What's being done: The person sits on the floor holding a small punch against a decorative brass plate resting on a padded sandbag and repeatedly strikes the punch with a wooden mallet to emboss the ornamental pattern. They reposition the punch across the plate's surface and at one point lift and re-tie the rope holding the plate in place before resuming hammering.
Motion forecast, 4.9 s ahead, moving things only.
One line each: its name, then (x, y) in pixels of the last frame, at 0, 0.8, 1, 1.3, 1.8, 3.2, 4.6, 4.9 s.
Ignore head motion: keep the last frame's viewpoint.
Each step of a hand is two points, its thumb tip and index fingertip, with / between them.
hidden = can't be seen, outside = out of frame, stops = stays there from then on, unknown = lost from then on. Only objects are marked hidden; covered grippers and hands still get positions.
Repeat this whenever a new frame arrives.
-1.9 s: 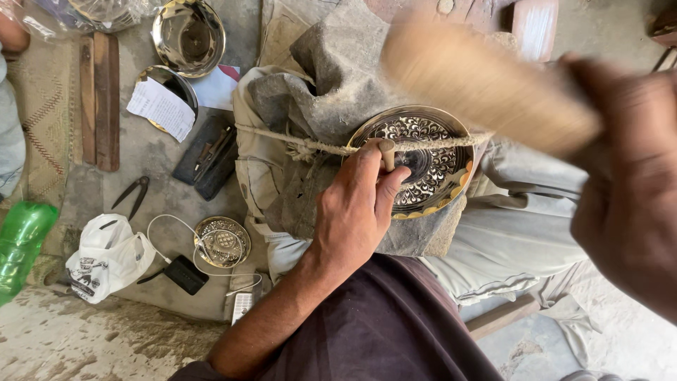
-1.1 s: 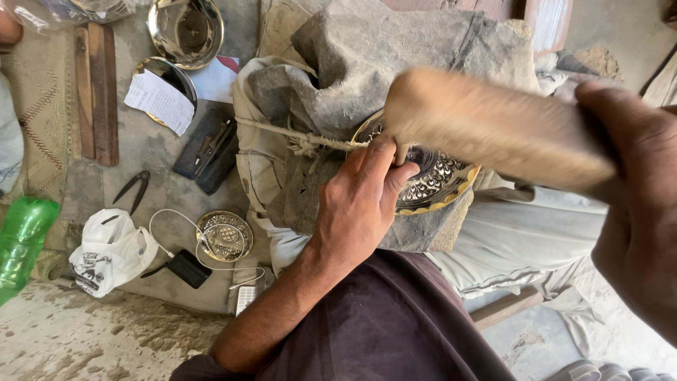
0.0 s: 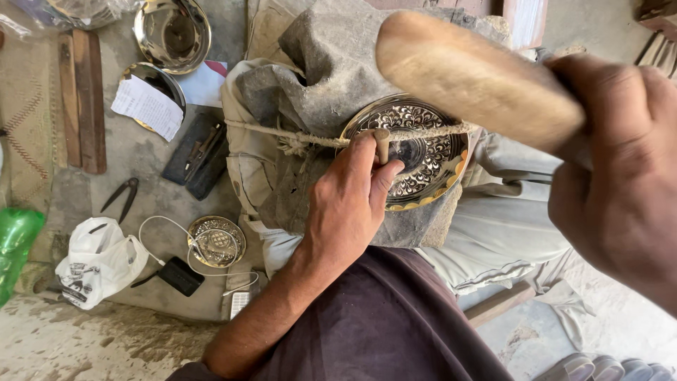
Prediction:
wooden block mallet: (487, 87) (490, 128) (490, 122) (490, 106) (480, 82) (534, 121) (507, 154) (492, 170)
small metal punch: (382, 147) (389, 152) (389, 151) (391, 147) (386, 145) (416, 148) (420, 156) (418, 157)
left hand: (399, 166)/(382, 149) (403, 167)/(387, 142) (403, 168)/(387, 139) (403, 169)/(387, 136) (400, 166)/(384, 138) (409, 174)/(414, 139) (409, 180)/(415, 148) (409, 180)/(415, 151)
right hand: (583, 135)/(558, 73) (589, 126)/(559, 65) (585, 129)/(553, 78) (590, 142)/(552, 86) (585, 139)/(543, 78) (548, 178)/(568, 129) (534, 201)/(546, 159) (544, 195)/(548, 154)

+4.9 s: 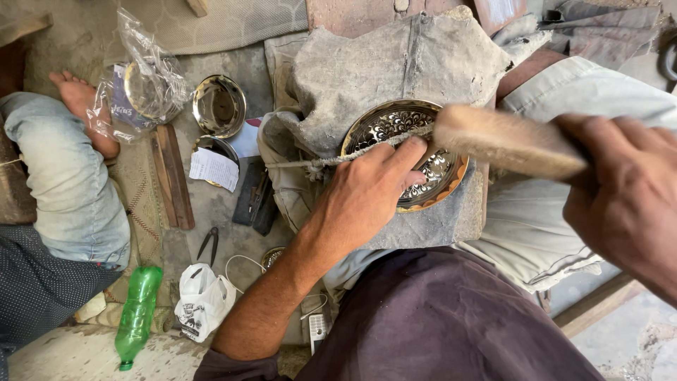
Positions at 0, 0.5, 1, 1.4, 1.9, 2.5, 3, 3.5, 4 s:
wooden block mallet: (515, 145) (520, 133) (542, 141) (523, 163) (599, 158) (522, 191) (549, 169) (572, 148) (589, 182)
small metal punch: (426, 152) (418, 145) (445, 151) (444, 160) (445, 163) (445, 167) (440, 152) (447, 152) (447, 160)
left hand: (424, 176)/(421, 148) (422, 171)/(414, 143) (426, 177)/(433, 148) (422, 180)/(436, 153) (426, 185)/(437, 156) (420, 181)/(440, 157) (422, 173)/(434, 148) (424, 178)/(435, 148) (421, 179)/(438, 152)
right hand: (583, 157)/(574, 112) (592, 143)/(571, 115) (563, 180)/(595, 136) (577, 200)/(575, 157) (567, 215)/(600, 176) (569, 230)/(590, 183) (577, 203)/(590, 160) (583, 196)/(600, 150) (568, 221)/(598, 181)

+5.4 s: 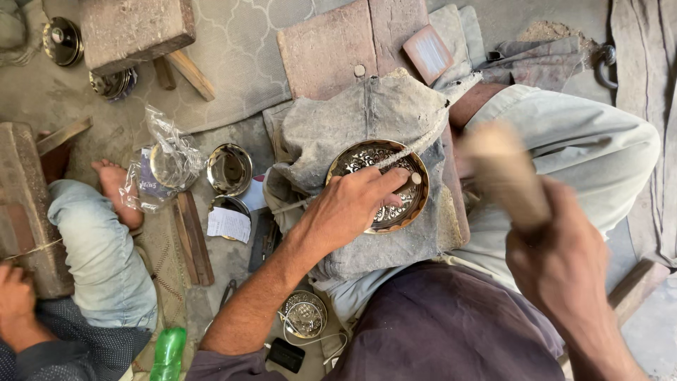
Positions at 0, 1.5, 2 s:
wooden block mallet: (508, 177) (452, 124) (421, 84)
small metal punch: (410, 182) (350, 186) (348, 186)
left hand: (391, 196)/(404, 171) (365, 193)/(344, 179) (366, 192)/(343, 176)
right hand: (524, 219)/(537, 187) (518, 155)/(492, 99) (462, 115)/(419, 95)

